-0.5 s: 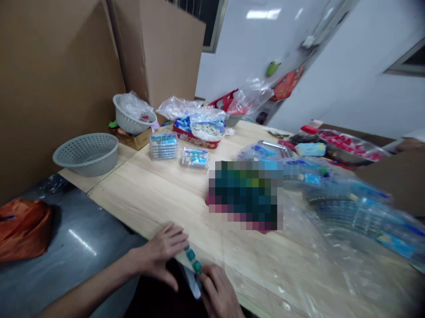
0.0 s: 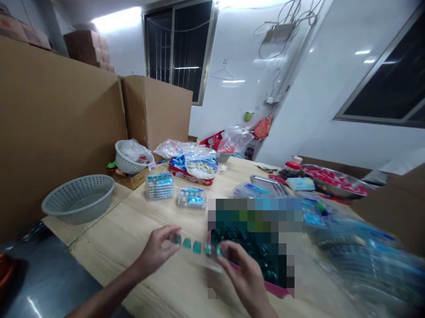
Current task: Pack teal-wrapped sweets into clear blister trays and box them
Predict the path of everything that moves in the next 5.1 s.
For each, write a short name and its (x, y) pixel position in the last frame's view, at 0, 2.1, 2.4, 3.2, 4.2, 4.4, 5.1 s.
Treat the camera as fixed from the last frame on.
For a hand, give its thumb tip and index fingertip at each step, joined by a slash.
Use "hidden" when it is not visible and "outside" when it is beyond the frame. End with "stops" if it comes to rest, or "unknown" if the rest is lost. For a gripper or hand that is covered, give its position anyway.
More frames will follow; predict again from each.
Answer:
clear blister tray: (197, 250) (160, 176) stops
clear blister tray: hidden hidden (239, 316) outside outside stops
teal-wrapped sweet: hidden hidden hidden (262, 271) (212, 284) (208, 281) (208, 281)
left hand: (178, 244)/(181, 230) (166, 190)/(156, 178) outside outside (203, 281)/(206, 284) (204, 280)/(206, 285) (213, 259)/(213, 252)
right hand: (219, 256)/(219, 248) (177, 178)/(177, 177) (225, 225)/(222, 225) (246, 267)/(246, 265) (216, 280)/(209, 285) (225, 250)/(219, 250) (223, 255)/(226, 254)

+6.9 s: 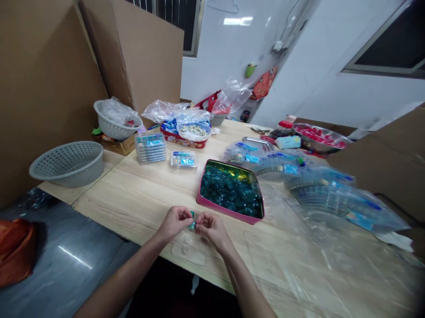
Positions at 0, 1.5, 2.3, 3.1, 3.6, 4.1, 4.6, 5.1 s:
teal-wrapped sweet: hidden (195, 221) (189, 233) (187, 234) (190, 232) (190, 232) (190, 232) hidden
teal-wrapped sweet: hidden hidden hidden hidden hidden (203, 203) (197, 219) (194, 230)
left hand: (194, 221)/(192, 221) (197, 224)/(195, 218) (184, 233)/(189, 235) (185, 238)/(188, 238) (189, 235)/(194, 234) (198, 214)/(198, 205) (199, 225)/(193, 223) (193, 230)/(190, 225)
right hand: (194, 226)/(198, 224) (195, 225)/(201, 221) (193, 235)/(191, 238) (193, 236)/(189, 240) (216, 185)/(212, 183) (206, 204)/(208, 203) (197, 221)/(200, 223) (194, 229)/(200, 228)

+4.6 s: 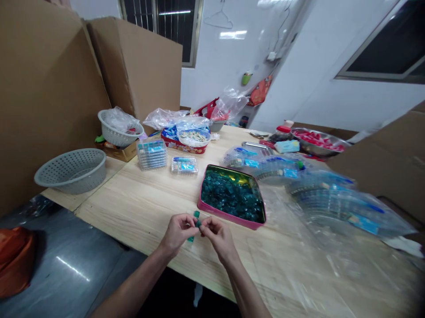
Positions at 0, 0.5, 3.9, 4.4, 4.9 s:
clear blister tray: (195, 238) (195, 238) (168, 180) (150, 143) (152, 143)
clear tray with blue stationery: (185, 163) (185, 163) (168, 183) (150, 146) (151, 145)
teal-wrapped sweet: (198, 224) (195, 236) hidden hidden hidden
left hand: (200, 231)/(194, 228) (194, 235)/(192, 231) (160, 185)/(154, 178) (143, 143)/(142, 140) (147, 152)/(135, 146)
right hand: (198, 226)/(202, 229) (196, 235)/(201, 234) (179, 174)/(181, 171) (159, 139)/(160, 139) (163, 144)/(166, 143)

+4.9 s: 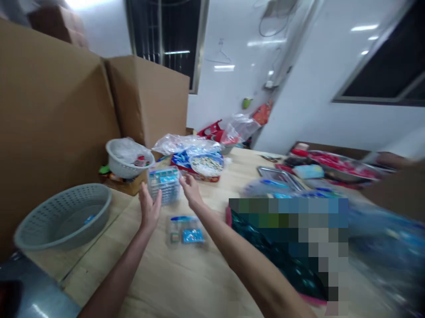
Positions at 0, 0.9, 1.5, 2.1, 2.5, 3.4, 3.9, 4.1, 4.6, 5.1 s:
teal-wrapped sweet: hidden hidden hidden hidden (283, 300) outside (268, 304) (263, 309) (242, 299) (242, 297)
left hand: (160, 191)/(145, 182) outside outside outside outside outside (272, 317)/(265, 298) (269, 313)/(261, 300) (233, 294)/(241, 294) (234, 296)/(243, 292)
right hand: (178, 180)/(180, 177) outside outside (279, 265)/(274, 267) (293, 307)/(288, 303) outside (274, 315)/(272, 306) (267, 314)/(267, 306) (251, 301)/(247, 300) (249, 297)/(239, 293)

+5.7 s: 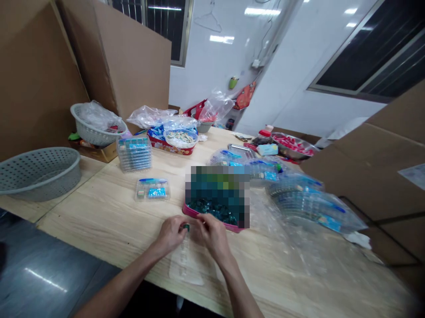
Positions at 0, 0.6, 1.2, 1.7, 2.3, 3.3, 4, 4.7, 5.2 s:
teal-wrapped sweet: hidden hidden (190, 227) (186, 231) stops
left hand: (184, 228)/(189, 226) (185, 223)/(188, 220) (193, 233)/(189, 228) (186, 234)/(185, 227) (182, 232)/(183, 228) (182, 230)/(185, 232) (185, 237)/(186, 237) (182, 237)/(185, 242) (192, 229)/(192, 226)
right hand: (199, 218)/(193, 217) (209, 211)/(208, 209) (191, 229)/(193, 226) (184, 225)/(188, 228) (181, 225)/(187, 230) (204, 208)/(203, 208) (185, 237)/(188, 237) (212, 210)/(207, 208) (194, 229)/(196, 225)

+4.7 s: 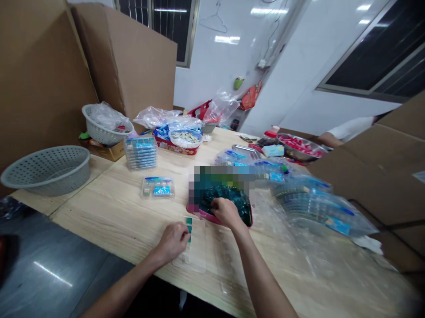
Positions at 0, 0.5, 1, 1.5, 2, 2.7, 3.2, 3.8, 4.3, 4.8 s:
teal-wrapped sweet: hidden (197, 227) (192, 237) (186, 246) (189, 246) (185, 249) stops
teal-wrapped sweet: hidden hidden hidden hidden hidden hidden (196, 227) (192, 240) (188, 245) (182, 257)
left hand: (187, 234)/(189, 239) (198, 226)/(197, 224) (192, 235)/(191, 229) (180, 241)/(187, 241) (185, 248)/(187, 253) (183, 248)/(183, 255) (196, 231)/(196, 226) (193, 245)/(192, 238) (190, 251)/(185, 243) (175, 255)/(181, 258)
right hand: (217, 209)/(212, 207) (199, 226)/(201, 223) (194, 234)/(198, 231) (190, 246)/(192, 245) (195, 248)/(191, 250) (208, 205)/(204, 203) (198, 229)/(199, 226) (193, 243)/(195, 243) (189, 246)/(192, 248) (190, 257)/(186, 260)

